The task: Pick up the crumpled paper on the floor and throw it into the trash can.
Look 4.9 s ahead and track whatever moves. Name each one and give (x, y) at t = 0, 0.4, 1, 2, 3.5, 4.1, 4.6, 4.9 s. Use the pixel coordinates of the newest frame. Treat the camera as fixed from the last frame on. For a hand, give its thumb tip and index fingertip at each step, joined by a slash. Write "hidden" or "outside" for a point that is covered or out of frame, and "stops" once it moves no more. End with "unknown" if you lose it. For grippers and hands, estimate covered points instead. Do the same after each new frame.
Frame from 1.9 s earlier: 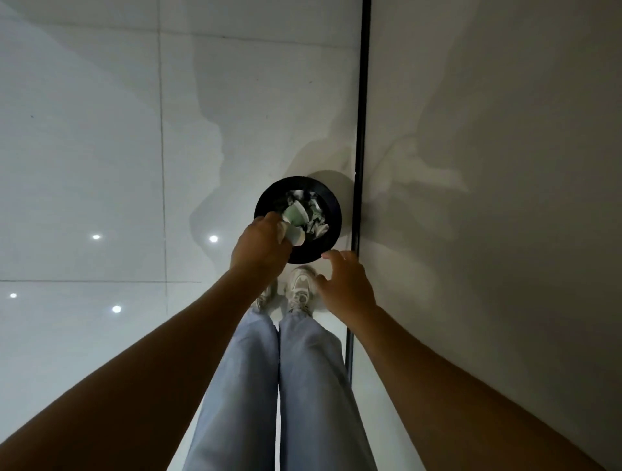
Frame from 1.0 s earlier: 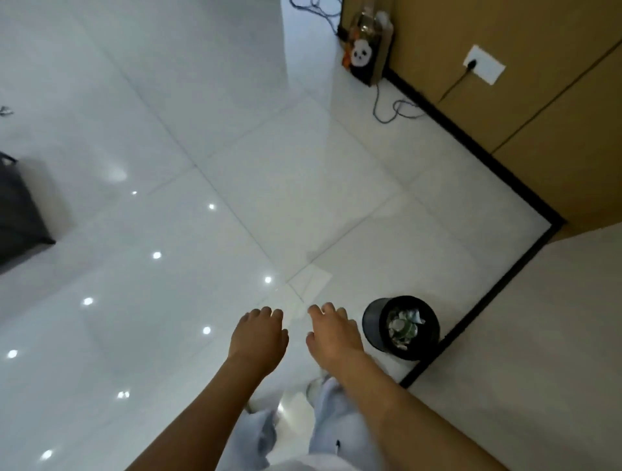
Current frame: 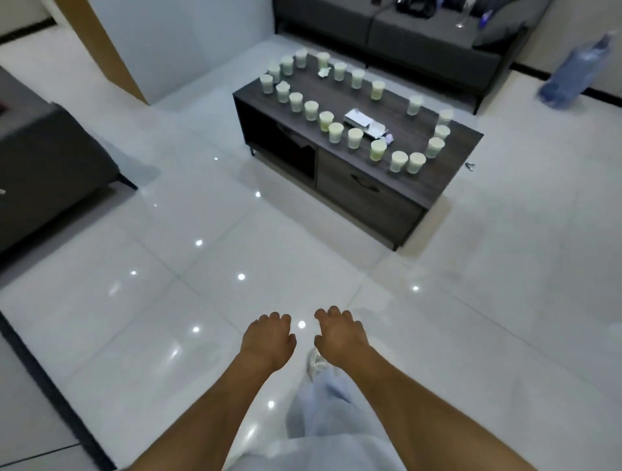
crumpled white-blue paper: hidden (265, 74) (265, 74) (265, 74) (265, 74) (265, 74) (261, 67) (259, 37)
left hand: (294, 329)/(287, 318) (241, 222)/(237, 222) (155, 116)/(153, 122) (153, 5)/(152, 11) outside (250, 51)/(250, 53) (256, 57)/(256, 60) (260, 32)/(261, 35)
right hand: (320, 331)/(318, 313) (272, 226)/(271, 217) (180, 115)/(183, 114) (172, 9)/(177, 11) outside (261, 61)/(267, 61) (260, 65)/(264, 65) (255, 35)/(264, 34)

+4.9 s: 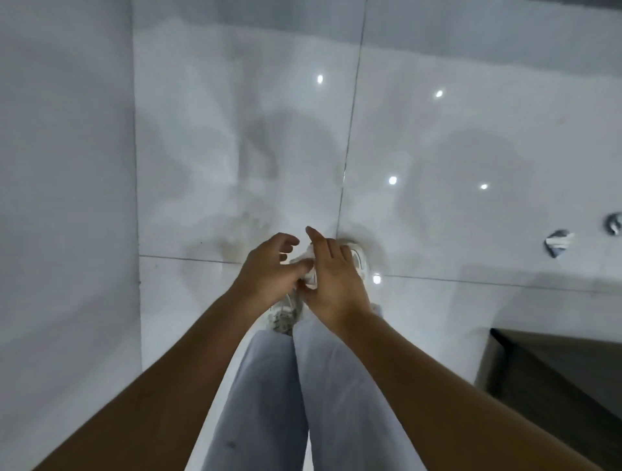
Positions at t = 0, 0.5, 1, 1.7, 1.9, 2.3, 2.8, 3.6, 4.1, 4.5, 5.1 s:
crumpled white-blue paper: (308, 267) (438, 301) outside outside outside outside outside outside hidden hidden outside
triangular crumpled white-blue paper: (558, 243) (558, 243) (558, 243) (558, 243) (558, 243) (558, 243) (570, 240) outside hidden outside outside
left hand: (312, 258)/(301, 238) (454, 330)/(460, 289) outside outside outside outside outside outside unknown
right hand: (295, 280)/(308, 225) (422, 348)/(480, 254) outside outside outside (582, 236)/(597, 242) (575, 245)/(589, 239) outside unknown

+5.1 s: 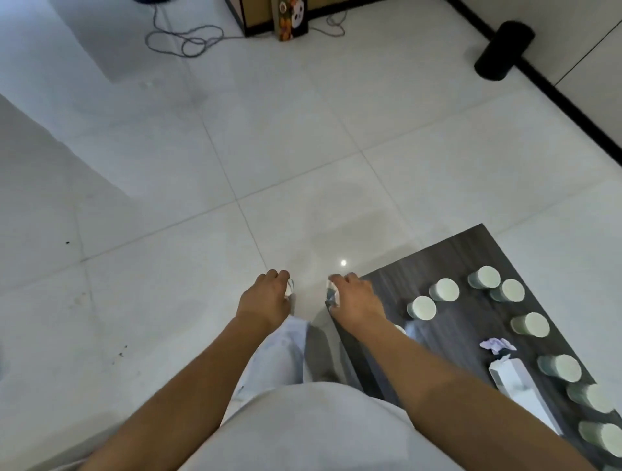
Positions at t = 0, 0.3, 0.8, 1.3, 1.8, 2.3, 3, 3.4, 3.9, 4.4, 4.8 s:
crumpled white-blue paper: (290, 287) (277, 189) (314, 102) (380, 17) outside outside outside outside outside outside outside
triangular crumpled white-blue paper: (332, 294) (315, 202) (349, 122) (405, 32) outside outside outside outside outside hidden hidden
left hand: (283, 292)/(286, 275) (269, 192)/(276, 180) (308, 103)/(314, 99) (375, 14)/(380, 14) outside outside outside outside outside outside outside
right hand: (334, 300)/(331, 275) (315, 206)/(316, 188) (347, 125)/(352, 113) (407, 34)/(408, 29) outside outside outside outside outside outside outside

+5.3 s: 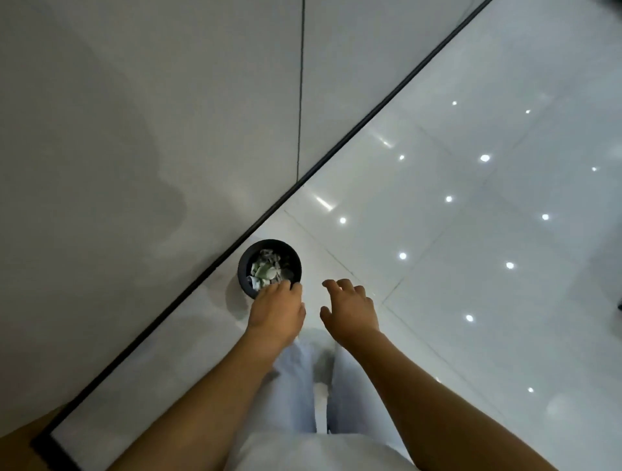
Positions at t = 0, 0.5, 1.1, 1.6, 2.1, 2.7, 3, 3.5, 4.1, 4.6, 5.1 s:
left hand: (304, 295)/(299, 282) (548, 428)/(526, 395) outside outside outside outside outside outside outside outside outside
right hand: (326, 304)/(327, 278) (588, 466)/(593, 428) outside outside outside outside outside outside outside outside outside

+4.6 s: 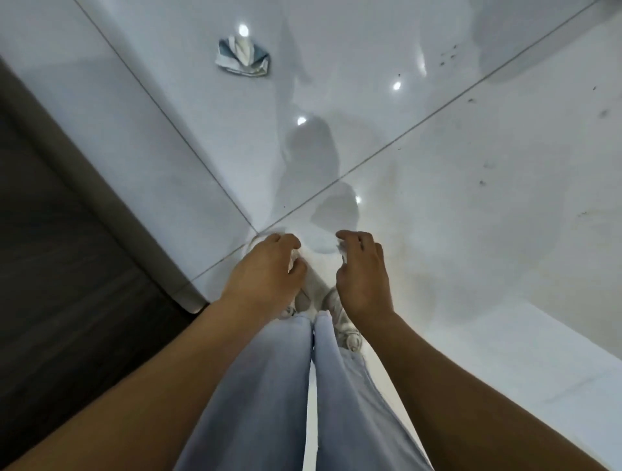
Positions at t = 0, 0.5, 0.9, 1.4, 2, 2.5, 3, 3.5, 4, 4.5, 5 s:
small crumpled white-blue paper: (343, 251) (144, 249) hidden outside (155, 83) outside hidden hidden hidden hidden outside
oblong crumpled white-blue paper: (242, 56) (242, 56) (242, 56) (242, 56) (229, 55) outside hidden hidden hidden hidden outside
left hand: (300, 251)/(301, 240) (101, 270)/(122, 106) unknown
right hand: (353, 270)/(338, 234) (152, 316)/(33, 23) unknown

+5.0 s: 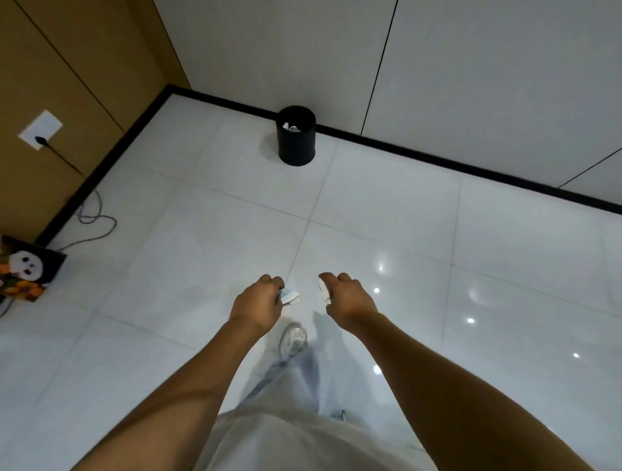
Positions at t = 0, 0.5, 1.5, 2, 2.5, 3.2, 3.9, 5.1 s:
small crumpled white-blue paper: (289, 296) (289, 143) (275, 48) (281, 71) hidden hidden hidden hidden
oblong crumpled white-blue paper: (325, 290) (323, 149) (296, 51) hidden hidden hidden hidden hidden
left hand: (275, 293)/(279, 288) (278, 139)/(281, 140) (271, 46)/(270, 46) (278, 68)/(278, 69) (294, 70)/(294, 71) (330, 27)/(331, 33) (348, 106)/(353, 113) outside
right hand: (335, 300)/(322, 273) (330, 151)/(319, 135) (298, 51)/(295, 41) (296, 79)/(299, 74) (308, 78)/(311, 75) (335, 41)/(344, 42) (337, 128)/(351, 139) outside

